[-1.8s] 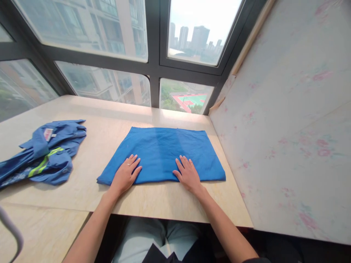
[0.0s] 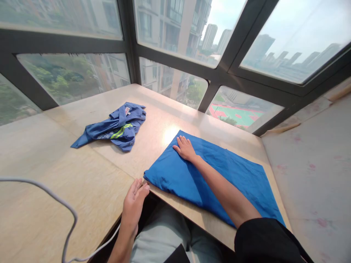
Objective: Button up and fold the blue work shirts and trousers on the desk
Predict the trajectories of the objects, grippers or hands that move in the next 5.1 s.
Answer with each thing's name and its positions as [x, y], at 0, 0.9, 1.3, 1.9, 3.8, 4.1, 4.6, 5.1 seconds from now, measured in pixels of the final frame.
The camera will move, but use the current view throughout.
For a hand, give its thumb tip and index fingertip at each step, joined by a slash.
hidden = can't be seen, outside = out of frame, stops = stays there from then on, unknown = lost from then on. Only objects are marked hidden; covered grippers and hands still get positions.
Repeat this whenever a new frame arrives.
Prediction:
bright blue work shirt with reflective stripes and grey logo: [217, 175] [214, 175] [215, 172] [213, 172] [212, 181] [205, 173] [202, 178] [203, 176]
left hand: [144, 185]/[137, 175] [149, 176]/[150, 173] [146, 173]/[147, 173] [152, 183]/[148, 178] [209, 172]/[200, 153] [250, 228]/[254, 198] [244, 226]/[243, 215] [244, 236]/[253, 222]

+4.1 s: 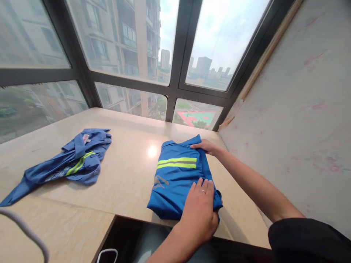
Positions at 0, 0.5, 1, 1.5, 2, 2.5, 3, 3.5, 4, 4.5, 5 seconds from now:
bright blue work shirt with reflective stripes and grey logo: [182, 178] [182, 183] [183, 181] [186, 183] [196, 183] [198, 185] [196, 187] [197, 185] stops
left hand: [215, 208]/[214, 182] [216, 210]/[215, 201] [217, 219]/[220, 203] [165, 206]/[174, 199] [168, 206]/[168, 202] [167, 199]/[174, 189] [167, 200]/[168, 204] [179, 192]/[177, 192] [182, 196]/[178, 202] [183, 198]/[177, 212] [176, 199]/[164, 193]
right hand: [190, 149]/[190, 146] [195, 159]/[196, 157] [196, 157]/[197, 156] [198, 161]/[201, 156] [208, 162]/[213, 156] [184, 145]/[186, 142] [186, 142]/[186, 148] [188, 140]/[187, 146] stops

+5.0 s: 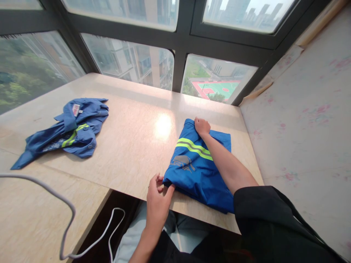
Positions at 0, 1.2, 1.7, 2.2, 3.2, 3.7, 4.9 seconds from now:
bright blue work shirt with reflective stripes and grey logo: [199, 163] [207, 161] [207, 158] [208, 158] [208, 160] stops
left hand: [172, 182]/[160, 173] [195, 163]/[190, 159] [191, 161]/[183, 154] [198, 174]/[185, 160] [176, 183]/[184, 172] [173, 189]/[184, 182] [193, 179]/[192, 160]
right hand: [197, 117]/[196, 122] [190, 121]/[193, 117] [194, 168]/[197, 152] [220, 175]/[220, 162] [218, 175]/[219, 163] [218, 176]/[218, 164] [182, 130]/[189, 122]

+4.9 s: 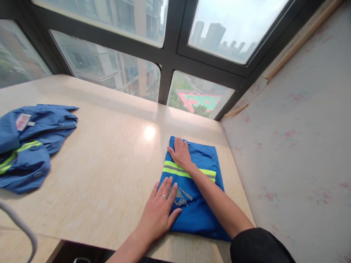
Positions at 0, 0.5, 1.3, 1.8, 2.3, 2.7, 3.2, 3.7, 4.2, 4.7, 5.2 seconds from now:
bright blue work shirt with reflective stripes and grey logo: [193, 186] [193, 186] [191, 185] [198, 179] [213, 182] [212, 182] [215, 182] [218, 186] stops
left hand: [179, 208]/[178, 184] [179, 207]/[177, 183] [185, 172]/[178, 157] [195, 169]/[188, 156] [210, 172]/[204, 158] [210, 173]/[203, 159] [195, 170]/[195, 163] [132, 182]/[137, 179] [126, 184]/[131, 181] [126, 182]/[130, 180] [124, 182]/[129, 180]
right hand: [168, 148]/[175, 138] [169, 147]/[174, 138] [191, 161]/[196, 150] [203, 163]/[205, 151] [222, 178]/[228, 168] [223, 182]/[228, 171] [231, 185]/[227, 177] [193, 197]/[188, 189] [155, 193]/[151, 193] stops

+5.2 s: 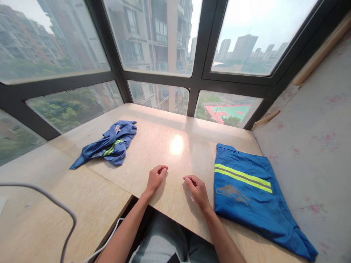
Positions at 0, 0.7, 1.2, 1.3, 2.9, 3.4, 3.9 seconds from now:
purplish-blue collared work shirt with reflective stripes: [111, 144] [113, 142] [127, 138] [127, 146] [240, 211] outside [212, 199]
left hand: [165, 168]/[167, 168] [119, 141]/[115, 142] [147, 106]/[145, 111] [172, 108]/[164, 110] [165, 153]/[154, 131] [171, 188]/[163, 197] unknown

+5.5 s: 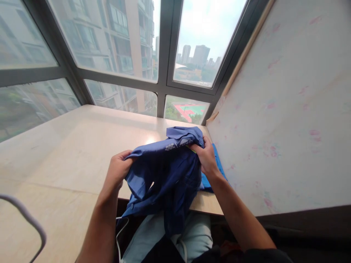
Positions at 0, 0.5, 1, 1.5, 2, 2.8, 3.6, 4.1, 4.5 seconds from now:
purplish-blue collared work shirt with reflective stripes: [167, 174] [156, 163] [154, 177] [151, 174] [152, 166] [156, 164] [153, 164] [154, 167] [153, 163]
left hand: [141, 156]/[141, 158] [117, 128]/[117, 132] [137, 157]/[133, 157] [145, 166]/[139, 158] [134, 162]/[138, 159] [124, 176]/[119, 171] [144, 148]/[146, 148] [147, 178]/[141, 169] [147, 174]/[139, 164]
right hand: [189, 143]/[191, 138] [169, 136]/[173, 128] [170, 159]/[170, 150] [173, 161]/[174, 156] [189, 134]/[188, 134] [193, 169]/[194, 167] [186, 152]/[184, 150] [185, 159]/[184, 161] [176, 181]/[178, 179]

